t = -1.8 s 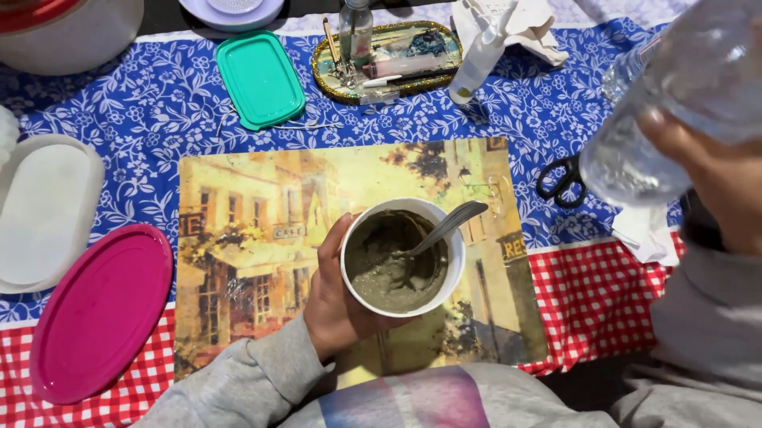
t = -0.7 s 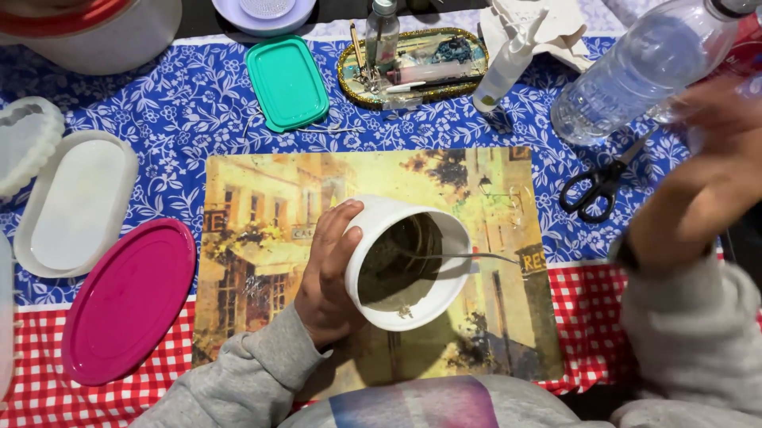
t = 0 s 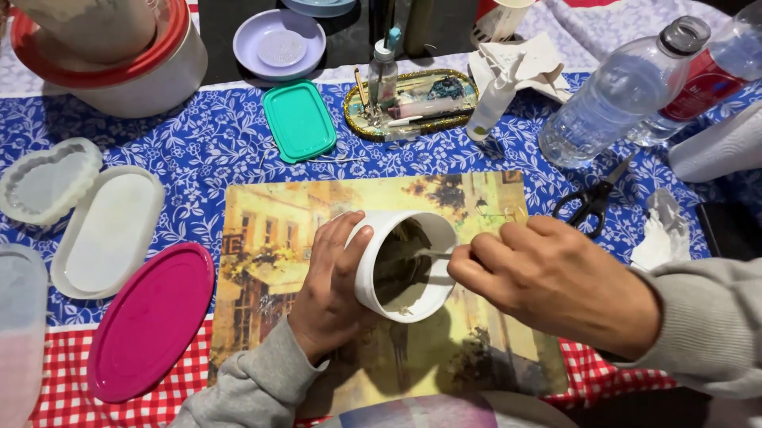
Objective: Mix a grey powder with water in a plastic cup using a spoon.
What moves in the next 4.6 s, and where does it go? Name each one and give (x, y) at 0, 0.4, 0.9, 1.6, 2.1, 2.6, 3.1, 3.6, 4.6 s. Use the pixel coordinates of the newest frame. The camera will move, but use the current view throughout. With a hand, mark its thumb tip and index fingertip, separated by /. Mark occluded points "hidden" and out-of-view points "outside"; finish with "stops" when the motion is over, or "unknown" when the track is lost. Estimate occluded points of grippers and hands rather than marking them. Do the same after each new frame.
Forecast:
metal spoon: (438, 254) (441, 257) (447, 241) (429, 251) (422, 273) (429, 274) (431, 269) (423, 258) (433, 269)
left hand: (401, 292)/(366, 231) (409, 312)/(364, 216) (412, 307)/(371, 225) (412, 298)/(376, 231) (413, 301)/(377, 233) (413, 301)/(375, 231) (411, 302)/(376, 228) (413, 302)/(376, 232) (408, 298)/(369, 230)
right hand: (488, 274)/(468, 257) (478, 267)/(469, 255) (496, 271)/(476, 253) (453, 267)/(440, 255) (435, 270)/(442, 275) (452, 253)/(445, 245) (457, 272)/(448, 265) (436, 260)/(444, 262) (458, 270)/(450, 258)

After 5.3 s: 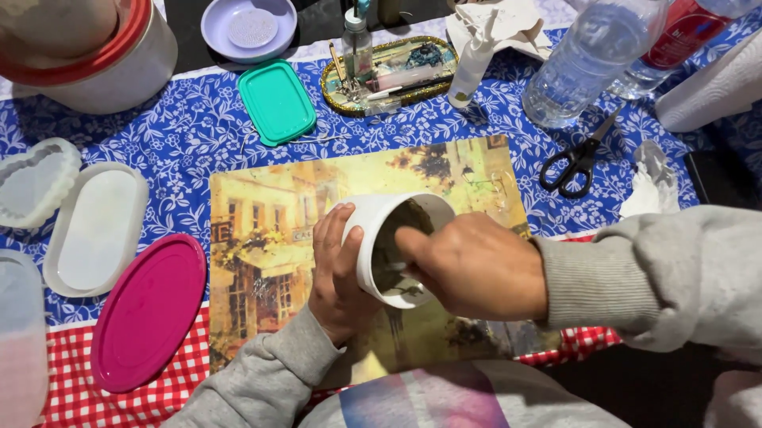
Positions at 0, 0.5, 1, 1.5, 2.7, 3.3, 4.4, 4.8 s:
white plastic cup: (398, 247) (398, 246) (400, 249) (403, 257) (409, 259) (414, 257) (406, 254) (408, 260)
metal spoon: (419, 257) (417, 263) (414, 244) (423, 276) (425, 272) hidden (421, 248) (423, 251)
left hand: (408, 263)/(355, 232) (405, 266)/(350, 232) (399, 264)/(347, 229) (404, 276)/(355, 231) (410, 276)/(368, 232) (417, 295)/(376, 225) (404, 307)/(373, 211) (397, 315)/(391, 214)
right hand: (422, 273)/(422, 253) (416, 245)/(434, 236) (452, 267)/(445, 253) (469, 304)/(451, 284) (459, 283)/(445, 270) (458, 249)/(449, 235) (450, 264)/(451, 256) (439, 270)/(463, 255)

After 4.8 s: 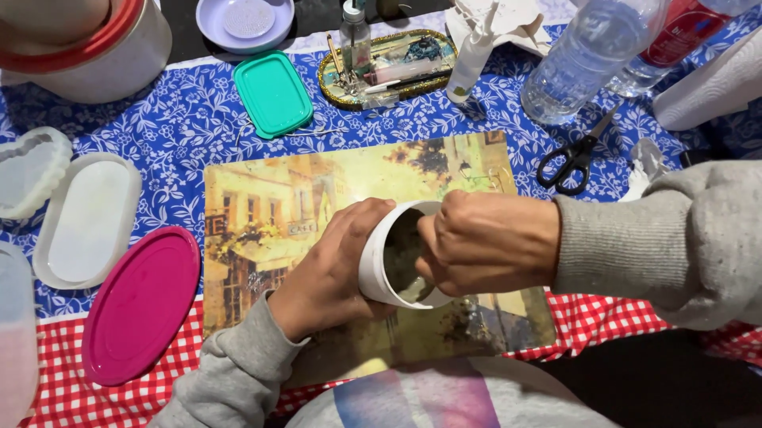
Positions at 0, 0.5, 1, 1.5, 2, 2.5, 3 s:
white plastic cup: (406, 253) (415, 267) (411, 250) (409, 248) (408, 246) (408, 247) (411, 252)
metal spoon: (421, 244) (423, 248) (425, 251) (418, 270) (427, 254) (423, 254) hidden
left hand: (394, 308)/(389, 206) (400, 321)/(401, 220) (416, 274)/(373, 226) (410, 283)/(363, 219) (408, 280)/(360, 215) (411, 293)/(364, 216) (415, 294)/(367, 219)
right hand: (437, 263)/(461, 248) (447, 277)/(433, 267) (439, 253)/(444, 249) (466, 275)/(437, 262) (482, 262)/(439, 248) (471, 257)/(434, 248) (463, 241)/(447, 229)

